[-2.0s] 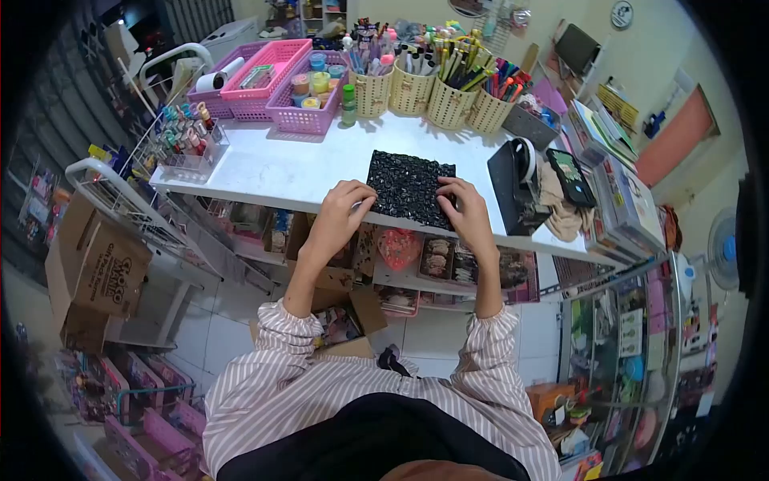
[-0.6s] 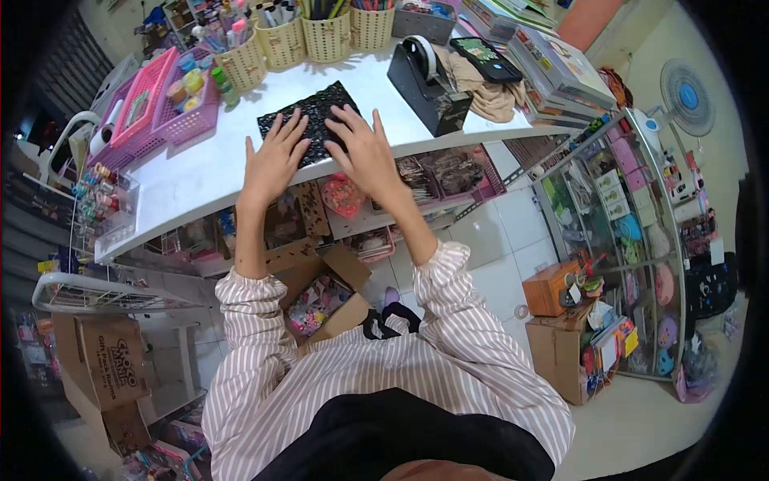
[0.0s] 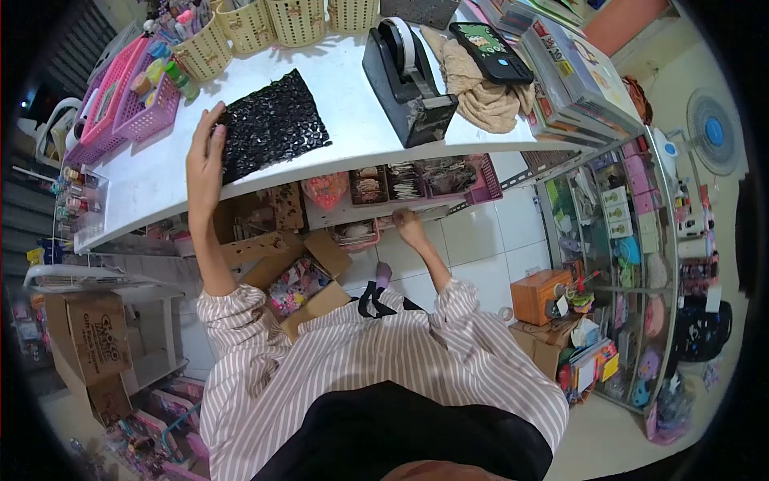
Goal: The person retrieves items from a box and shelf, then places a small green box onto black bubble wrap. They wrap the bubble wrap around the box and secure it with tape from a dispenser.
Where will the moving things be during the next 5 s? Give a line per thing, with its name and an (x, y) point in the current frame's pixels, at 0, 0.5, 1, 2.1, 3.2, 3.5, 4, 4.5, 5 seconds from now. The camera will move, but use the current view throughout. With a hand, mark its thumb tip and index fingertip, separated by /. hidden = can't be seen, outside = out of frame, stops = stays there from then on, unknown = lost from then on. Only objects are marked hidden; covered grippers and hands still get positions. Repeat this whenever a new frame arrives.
left hand: (220, 126)/(222, 105) (199, 124)/(204, 117) (204, 132)/(206, 128) (225, 128)/(220, 122) (284, 335)/(280, 334) (253, 351)/(250, 351) (242, 344)/(240, 343) (250, 352)/(247, 352) (253, 358)/(250, 357)
right hand: (393, 218)/(394, 210) (394, 199)/(394, 189) (375, 204)/(370, 194) (475, 174)/(478, 177) (234, 218)/(238, 216) (244, 227)/(242, 220) (245, 229)/(246, 224) (243, 232)/(242, 223) (242, 231)/(237, 220)

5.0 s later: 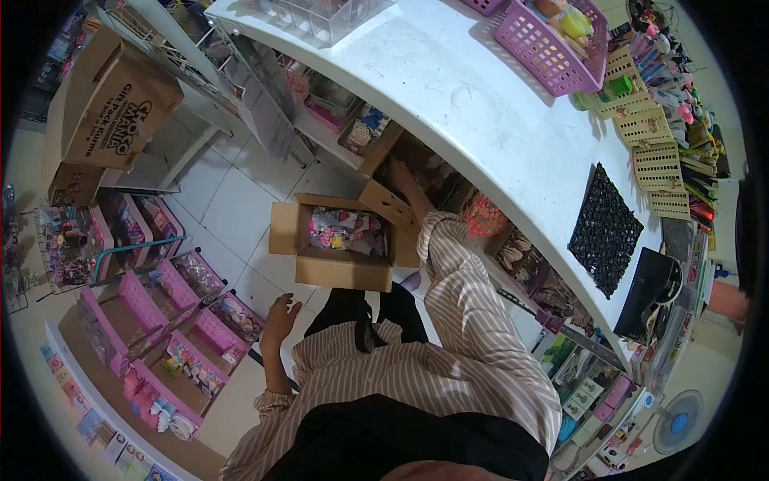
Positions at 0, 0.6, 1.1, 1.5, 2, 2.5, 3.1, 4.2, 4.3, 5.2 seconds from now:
small green box with barcode: hidden hidden hidden (408, 186) (562, 352) (615, 244) (619, 244) (613, 237) stops
left hand: (299, 303)/(291, 295) (304, 305)/(295, 298) (301, 304)/(293, 297) (318, 280)/(309, 258) (539, 359)/(579, 324) (604, 255)/(621, 228) (602, 249)/(619, 225) (598, 243)/(611, 216) (599, 247)/(608, 218) (604, 251)/(602, 228)
right hand: (382, 171)/(386, 155) (393, 175)/(392, 165) (394, 170)/(388, 157) (409, 196)/(419, 175) (550, 365)/(578, 340) (607, 286)/(619, 270) (615, 269)/(640, 245) (612, 266)/(621, 267) (613, 265)/(621, 266) (610, 275)/(624, 263)

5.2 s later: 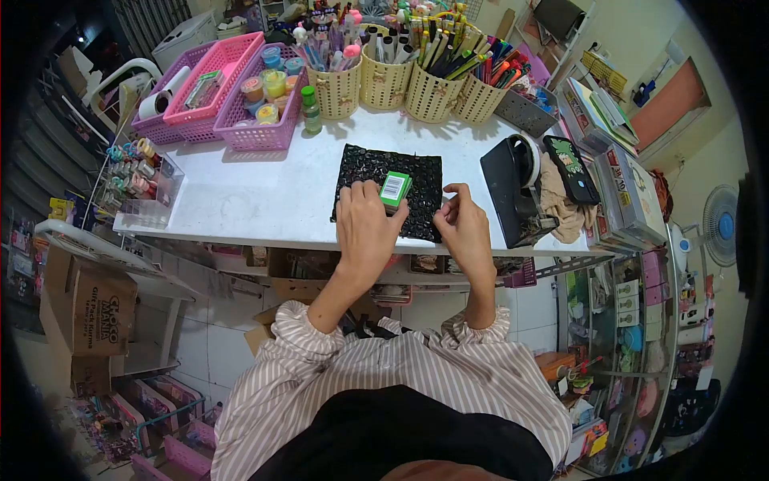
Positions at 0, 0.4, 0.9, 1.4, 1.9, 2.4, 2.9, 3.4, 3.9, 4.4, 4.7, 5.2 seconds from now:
left hand: (402, 204)/(379, 194) (385, 194)/(368, 173) (389, 197)/(371, 178) (390, 210)/(377, 183) (397, 263)/(388, 219) (368, 234)/(367, 218) (372, 194)/(364, 189) (372, 203)/(382, 179) (393, 218)/(385, 190) (394, 217)/(386, 190) (396, 217)/(386, 191) (393, 215)/(380, 203)
right hand: (439, 213)/(445, 193) (436, 202)/(441, 179) (407, 227)/(415, 206) (437, 234)/(432, 215) (432, 251)/(428, 230) (434, 226)/(435, 212) (421, 190)/(427, 187) (416, 192)/(429, 188) (419, 192)/(432, 175) (392, 159)/(388, 143) (388, 163)/(386, 153) (408, 208)/(401, 198)

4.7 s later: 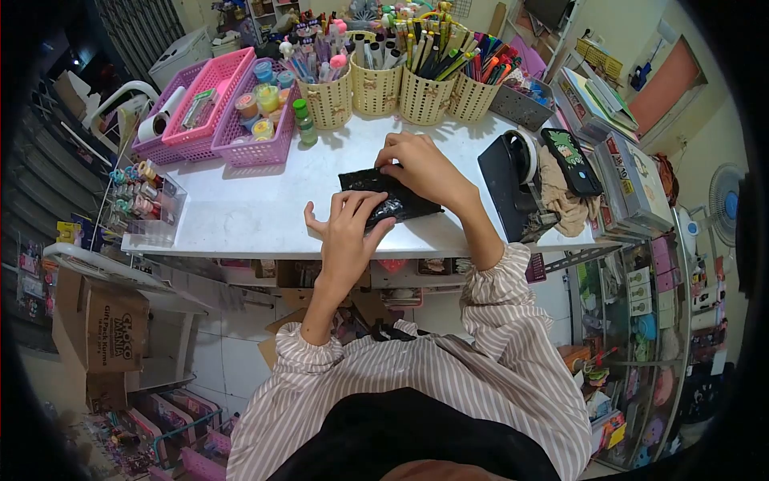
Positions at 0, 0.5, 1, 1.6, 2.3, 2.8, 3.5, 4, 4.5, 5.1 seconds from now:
black bubble wrap sheet: (387, 196) (385, 204) (387, 202) (391, 204) (396, 207) (393, 196) (393, 199) (395, 200) (393, 202) (398, 217)
left hand: (395, 223)/(383, 198) (392, 221)/(378, 210) (385, 223)/(373, 215) (375, 208)/(368, 180) (384, 220)/(386, 199) (382, 184)/(381, 182) (385, 206)/(397, 186) (382, 215)/(397, 190) (381, 216)/(395, 195) (383, 214)/(389, 199)
right hand: (384, 169)/(381, 159) (406, 213)/(398, 204) (406, 219)/(398, 207) (409, 217)/(402, 208) (407, 218)/(408, 194) (407, 217)/(405, 193) (400, 216)/(396, 198) (399, 214)/(409, 186) (407, 212)/(403, 197) (413, 206)/(411, 200)

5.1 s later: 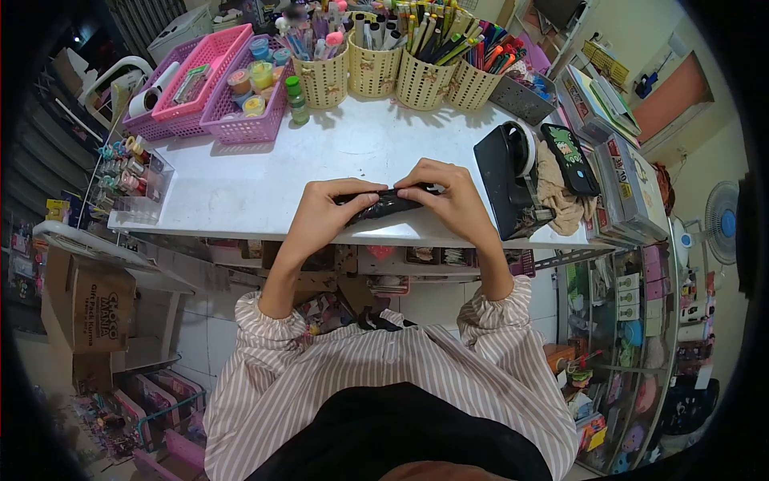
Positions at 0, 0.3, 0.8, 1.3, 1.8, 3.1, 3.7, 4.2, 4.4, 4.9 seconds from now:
left hand: (371, 198)/(379, 183) (371, 197)/(377, 185) (377, 209)/(377, 183) (377, 203)/(379, 183) (381, 206)/(382, 186) (377, 205)/(380, 186) (381, 208)/(380, 188) stops
right hand: (403, 192)/(401, 185) (399, 189)/(396, 182) (401, 192)/(398, 184) (398, 204)/(397, 187) (547, 184)/(553, 179) (551, 226)/(544, 238) (500, 255)/(494, 257) (396, 202)/(401, 187) (393, 194)/(408, 177) (392, 194)/(405, 178)

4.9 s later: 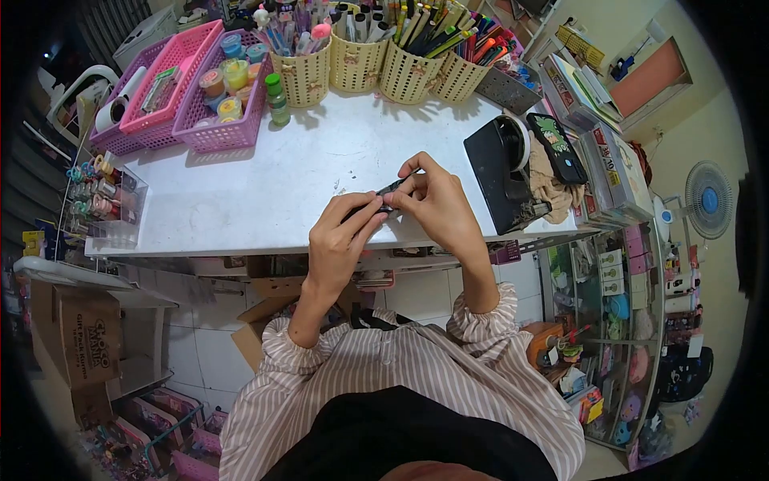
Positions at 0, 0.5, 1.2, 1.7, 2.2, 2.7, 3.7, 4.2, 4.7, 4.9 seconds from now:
black bubble wrap sheet: (381, 198) (378, 202) (381, 200) (387, 200) (382, 191) (393, 195) (398, 186) (405, 185) (407, 186) (415, 170)
left hand: (380, 216)/(381, 195) (380, 218)/(377, 201) (380, 219)/(374, 204) (381, 218)/(374, 201) (381, 210)/(364, 201) (393, 177)/(388, 171) (403, 166)/(381, 153) (393, 174)/(383, 158) (396, 179)/(389, 159) (400, 194)/(398, 167)
right hand: (390, 196)/(401, 179) (390, 197)/(402, 187) (388, 202)/(409, 196) (390, 214)/(404, 198) (417, 198)/(423, 184) (399, 181)/(412, 154) (401, 183)/(410, 162) (414, 182)/(417, 161) (409, 182)/(411, 159) (414, 185)/(422, 149)

